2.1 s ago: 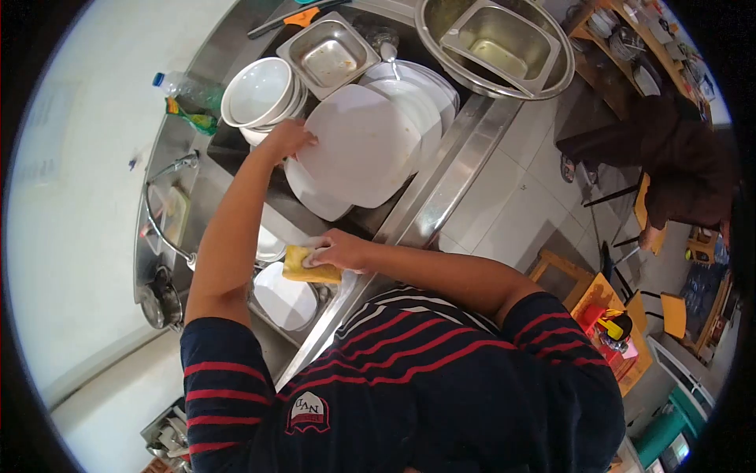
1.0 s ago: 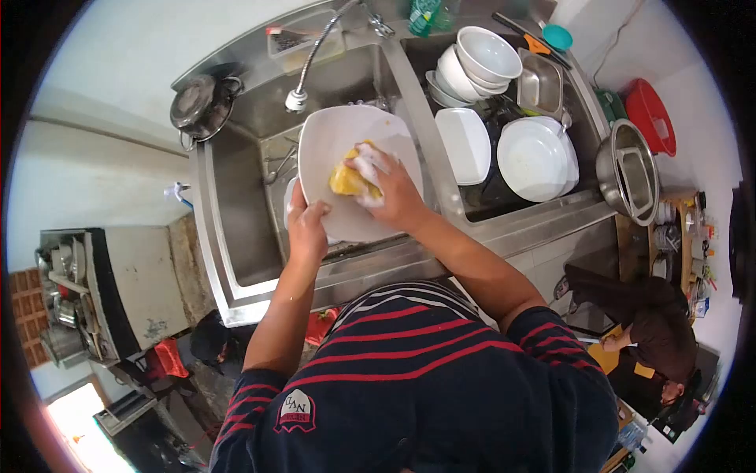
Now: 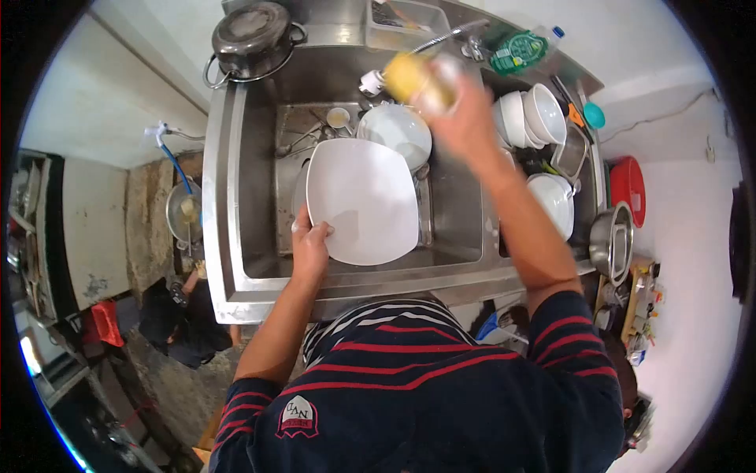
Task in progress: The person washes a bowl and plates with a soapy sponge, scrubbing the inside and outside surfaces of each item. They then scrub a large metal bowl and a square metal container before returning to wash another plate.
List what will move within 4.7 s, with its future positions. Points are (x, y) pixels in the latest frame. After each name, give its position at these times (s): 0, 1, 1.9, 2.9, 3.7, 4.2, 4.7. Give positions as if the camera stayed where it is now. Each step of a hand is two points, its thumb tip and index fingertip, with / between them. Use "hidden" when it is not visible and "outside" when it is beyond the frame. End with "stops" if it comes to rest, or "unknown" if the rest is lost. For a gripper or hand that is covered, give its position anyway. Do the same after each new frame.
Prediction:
white square plate: (363, 201) (344, 190) (356, 195) (357, 149) (358, 145) (396, 199) (381, 166)
yellow soapy sponge: (413, 80) (411, 17) (365, 223) (377, 174) (362, 184) (393, 137) (362, 189)
left hand: (326, 225)/(328, 198) (316, 221)/(315, 191) (303, 201)/(316, 192) (312, 144)/(323, 139) (306, 143)/(317, 136) (359, 163)/(364, 162) (333, 149)/(344, 149)
right hand: (413, 99)/(427, 69) (414, 14)/(422, 7) (368, 233)/(365, 208) (378, 185)/(376, 159) (366, 201)/(363, 178) (386, 154)/(394, 129) (367, 205)/(363, 179)

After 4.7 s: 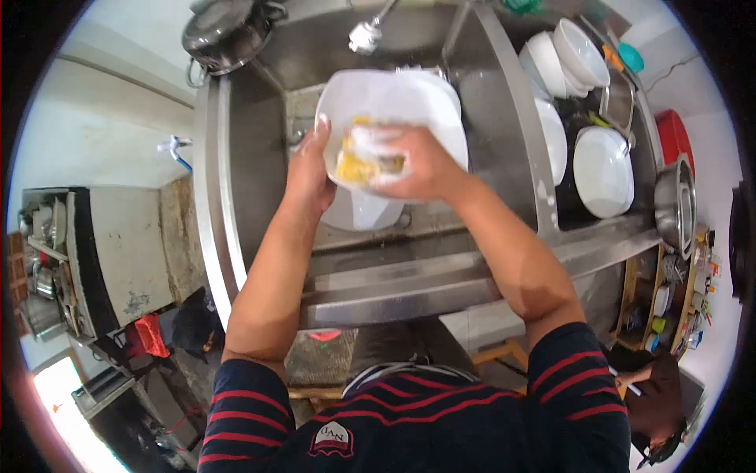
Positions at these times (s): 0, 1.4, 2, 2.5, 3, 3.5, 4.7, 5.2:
white square plate: (390, 128) (333, 129) (379, 105) (405, 105) (391, 138) (375, 126) (357, 104) (335, 95)
yellow soapy sponge: (364, 157) (365, 152) (470, 64) (354, 123) (415, 78) (376, 94) (434, 84) (355, 143)
left hand: (322, 115)/(342, 116) (294, 108)/(316, 111) (314, 118)/(319, 99) (365, 148)/(369, 132) (363, 138)/(366, 119) (345, 125)/(349, 112) (313, 117)/(314, 99) (273, 112)/(280, 99)
right hand: (373, 176)/(363, 145) (377, 169)/(366, 128) (454, 71)/(464, 56) (376, 140)/(371, 107) (399, 114)/(400, 83) (387, 124)/(388, 94) (433, 89)/(440, 67) (370, 175)/(346, 145)

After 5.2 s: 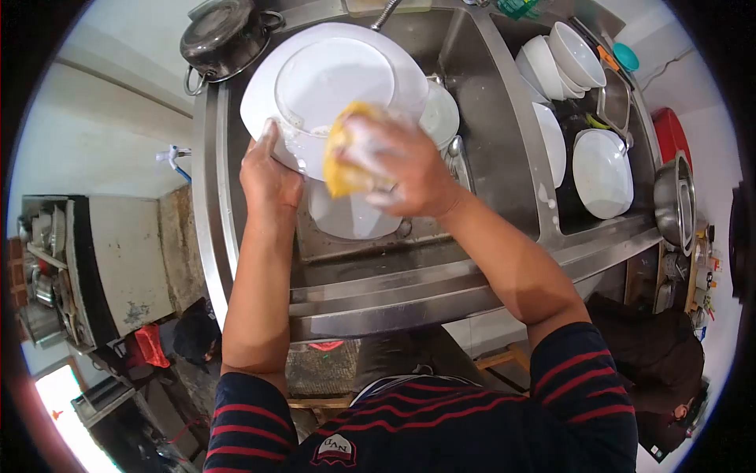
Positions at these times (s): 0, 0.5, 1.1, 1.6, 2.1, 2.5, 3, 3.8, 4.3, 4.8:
white square plate: (333, 102) (396, 157) (369, 127) (355, 123) (378, 141) (409, 133) (329, 105) (343, 86) (312, 137) (365, 128)
yellow soapy sponge: (354, 149) (424, 78) (349, 165) (417, 90) (425, 89) (354, 126) (432, 101) (454, 94) (357, 184) (405, 108)
left hand: (272, 120)/(278, 106) (367, 155)/(369, 142) (305, 123)/(322, 116) (288, 117)/(298, 109) (335, 127)/(344, 116) (363, 155)/(364, 141) (273, 118)/(269, 97) (266, 113)/(265, 95) (259, 117)/(304, 108) (310, 129)/(318, 115)
right hand: (370, 181)/(346, 151) (420, 95)/(426, 66) (363, 190)/(339, 174) (418, 114)/(409, 83) (421, 103)/(425, 80) (371, 154)/(359, 122) (427, 97)/(426, 90) (453, 81)/(440, 73) (358, 188)/(347, 155) (401, 128)/(407, 100)

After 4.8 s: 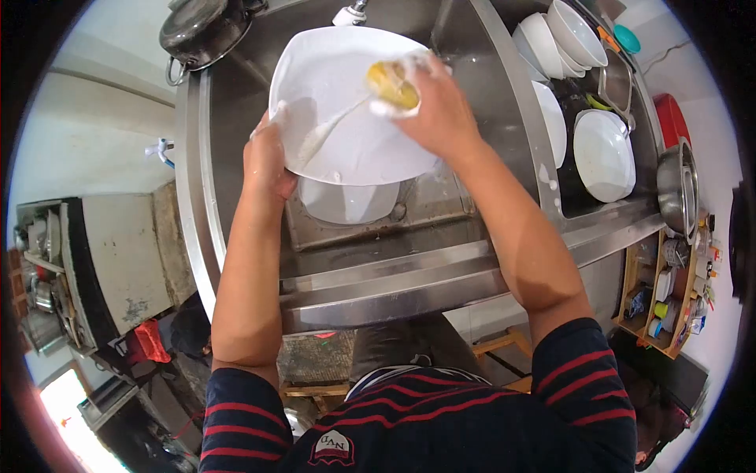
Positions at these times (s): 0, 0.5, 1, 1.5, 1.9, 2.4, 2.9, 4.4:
white square plate: (352, 106) (352, 97) (379, 121) (361, 110) (314, 109) (330, 171) (337, 177) (378, 173)
yellow soapy sponge: (393, 84) (337, 155) (418, 71) (332, 150) (427, 66) (393, 98) (397, 113) hidden
left hand: (292, 111)/(302, 96) (276, 100)/(293, 95) (313, 109)/(323, 103) (288, 113)/(296, 106) (258, 113)/(263, 109) (286, 166)/(286, 165) (302, 174)/(301, 173) (567, 139)/(553, 134)
right hand: (390, 105)/(396, 75) (345, 173)/(335, 143) (420, 81)/(419, 56) (344, 165)/(341, 132) (420, 83)/(431, 62) (394, 111)/(398, 79) (394, 124)/(389, 97) unknown

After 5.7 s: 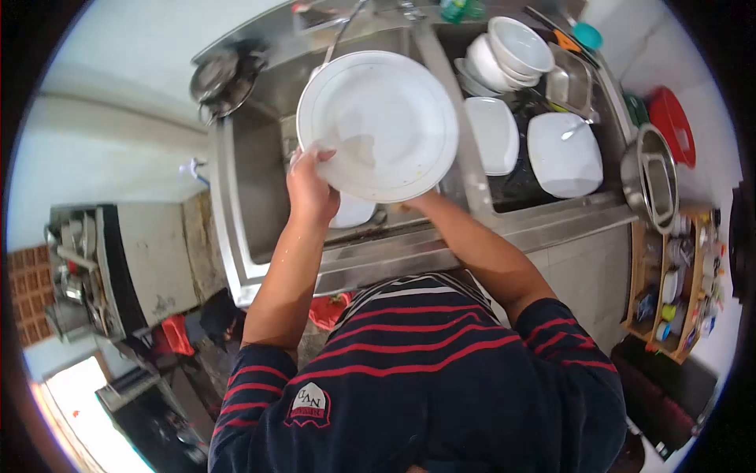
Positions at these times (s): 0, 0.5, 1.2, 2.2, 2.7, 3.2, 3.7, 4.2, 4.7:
yellow soapy sponge: hidden (305, 159) (273, 203) (284, 210) (294, 210) (273, 181) (321, 192) (335, 173) (339, 179)
white round plate: (377, 127) (293, 201) (281, 187) (269, 183) (277, 183) (296, 187) (283, 189) (280, 192) (273, 187)
left hand: (325, 146)/(328, 130) (276, 202)/(280, 190) (252, 192)/(267, 180) (244, 188)/(259, 176) (252, 187)/(266, 177) (265, 188)/(276, 176) (256, 189)/(270, 177) (249, 187)/(270, 177) (242, 184)/(262, 175)
right hand: (380, 184)/(380, 169) (311, 166)/(313, 140) (287, 209)/(281, 189) (289, 219)/(288, 194) (303, 215)/(296, 189) (282, 194)/(271, 166) (327, 206)/(320, 179) (336, 193)/(331, 168) (342, 198)/(335, 172)

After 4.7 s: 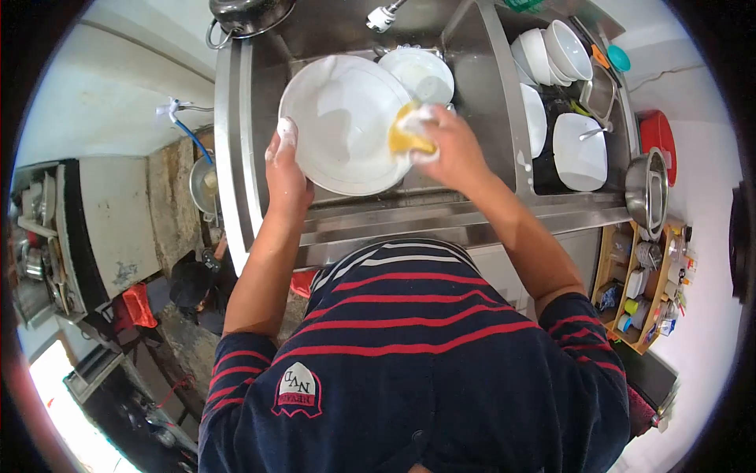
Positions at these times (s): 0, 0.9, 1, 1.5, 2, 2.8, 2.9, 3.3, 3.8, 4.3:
yellow soapy sponge: (410, 132) (398, 121) (386, 158) (382, 150) (400, 169) (411, 101) (391, 86) (378, 90) (367, 104) (367, 162)
white round plate: (347, 125) (363, 132) (364, 135) (356, 131) (361, 142) (381, 144) (394, 155) (385, 148) (387, 143) (368, 129)
left hand: (286, 117)/(305, 111) (300, 119)/(321, 111) (305, 121)/(323, 114) (300, 122)/(314, 114) (303, 109)/(325, 111) (328, 151)/(335, 145) (341, 159)/(344, 150) (337, 157)/(340, 135) (332, 130)/(341, 124) (309, 110)/(325, 110)
right hand: (408, 154)/(407, 124) (405, 142)/(401, 119) (393, 164)/(387, 142) (394, 165)/(394, 140) (420, 183)/(408, 159) (416, 126)/(415, 102) (402, 109)/(399, 81) (385, 111)/(378, 82) (381, 136)/(368, 114) (376, 185)/(372, 144)

